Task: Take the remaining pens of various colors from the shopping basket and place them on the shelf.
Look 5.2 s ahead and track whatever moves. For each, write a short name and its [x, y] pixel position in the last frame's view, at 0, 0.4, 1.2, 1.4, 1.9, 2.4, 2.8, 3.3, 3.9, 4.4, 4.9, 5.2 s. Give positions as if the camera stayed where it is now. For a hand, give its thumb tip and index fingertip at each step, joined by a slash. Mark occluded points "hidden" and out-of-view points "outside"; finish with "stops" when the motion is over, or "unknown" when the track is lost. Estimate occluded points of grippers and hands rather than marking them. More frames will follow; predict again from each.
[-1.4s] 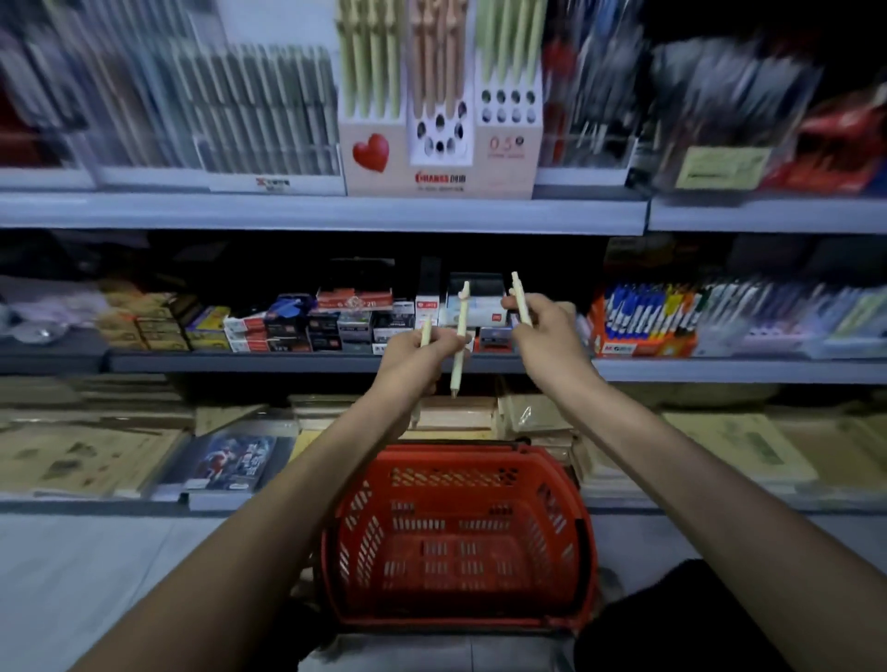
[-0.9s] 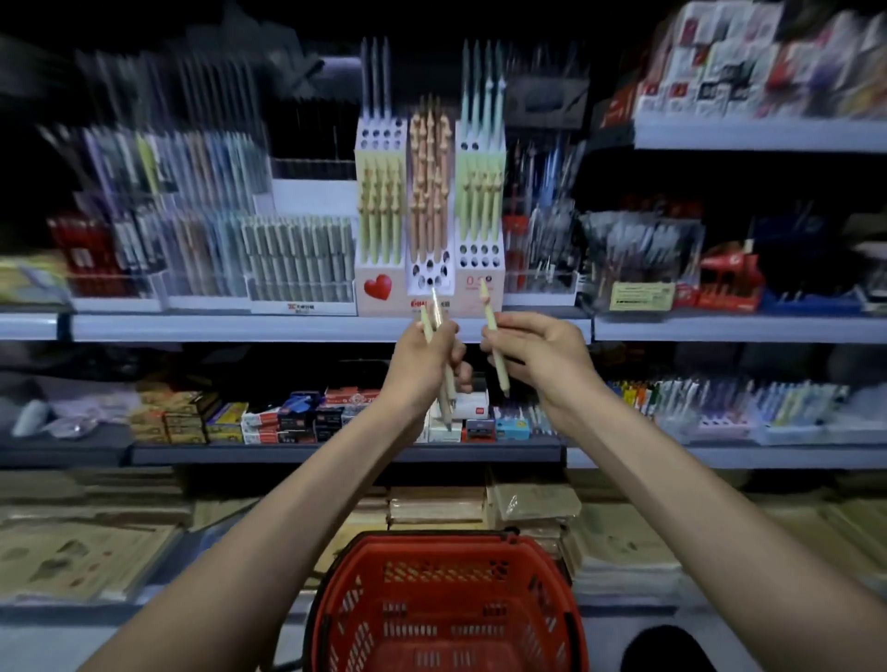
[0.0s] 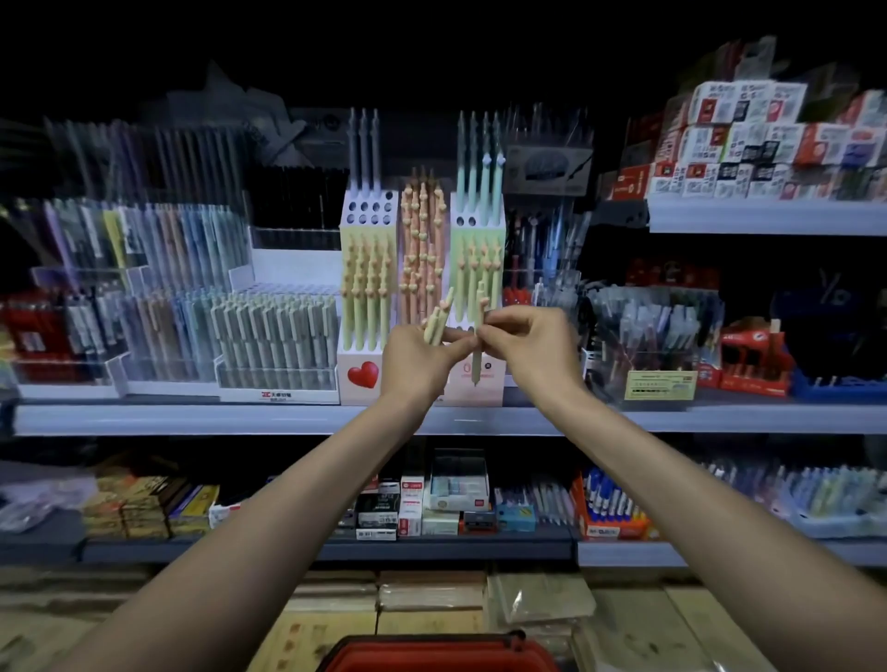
pale green pen with cartoon ornament: [478, 333] [464, 283] [460, 302] [460, 300] [463, 287] stops
pale green pen with cartoon ornament: [442, 319] [439, 260] [435, 289] [435, 290] [439, 350] [479, 351] [489, 337] [476, 289] [471, 298] [473, 303] [474, 286] [474, 286]
pale green pen with cartoon ornament: [431, 328] [429, 268] [428, 293] [428, 294] [431, 380] [434, 380] [454, 341] [445, 274] [444, 287] [450, 293] [454, 311] [476, 338]
left hand: [477, 337]/[473, 344] [461, 283]/[450, 291] [454, 311]/[443, 320] [456, 312]/[446, 322] [462, 342]/[475, 357] [469, 354]/[479, 365] [482, 336]/[487, 349] [476, 290]/[472, 293] [468, 294]/[461, 304] [456, 307]/[455, 321] [463, 283]/[474, 289] [497, 298]/[496, 297]
right hand: [482, 330]/[480, 328] [463, 279]/[461, 274] [461, 302]/[461, 301] [460, 302]/[463, 300] [457, 319]/[457, 319] [489, 329]/[489, 324] [491, 318]/[490, 305] [481, 272]/[480, 262] [471, 279]/[471, 275] [475, 287]/[472, 289] [478, 323]/[471, 313] [481, 330]/[475, 323]

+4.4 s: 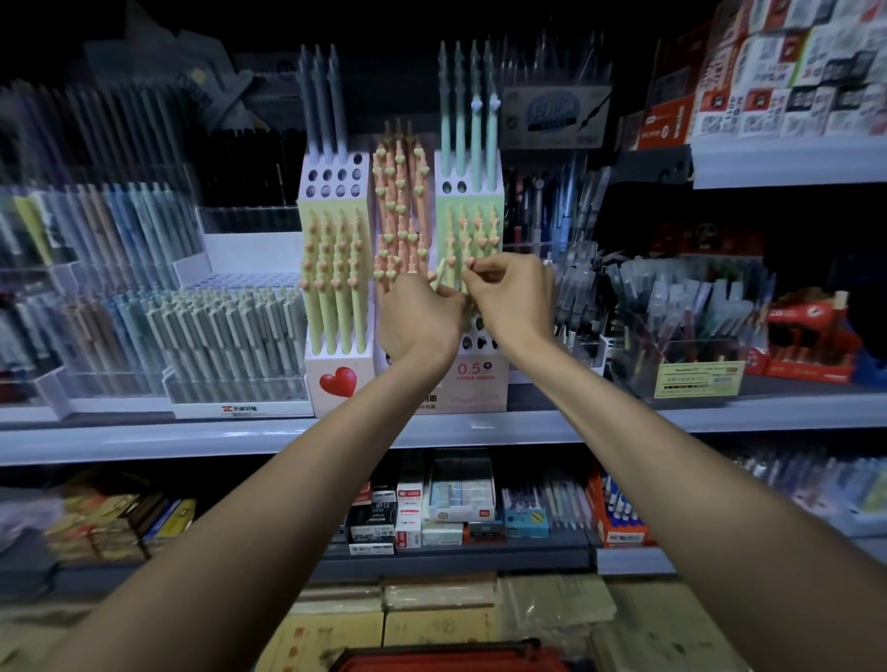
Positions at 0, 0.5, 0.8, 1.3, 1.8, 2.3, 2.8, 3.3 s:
pale green pen with cartoon ornament: [467, 290] [466, 270] stops
pale green pen with cartoon ornament: [438, 278] [441, 305] [469, 341] [489, 321] [480, 267] [481, 281] [482, 283] [481, 274]
left hand: [447, 296]/[447, 313] [451, 269]/[466, 274] [495, 287]/[495, 285] [483, 331]/[486, 323] [472, 270]/[478, 284] [471, 287]/[475, 298] [457, 319]/[470, 333] [451, 319]/[453, 327]
right hand: [469, 269]/[465, 272] [472, 319]/[462, 307] [475, 330]/[467, 321] [491, 306]/[500, 306] [474, 251]/[484, 248] [476, 269]/[482, 270] [479, 284]/[481, 287] [508, 294]/[504, 296]

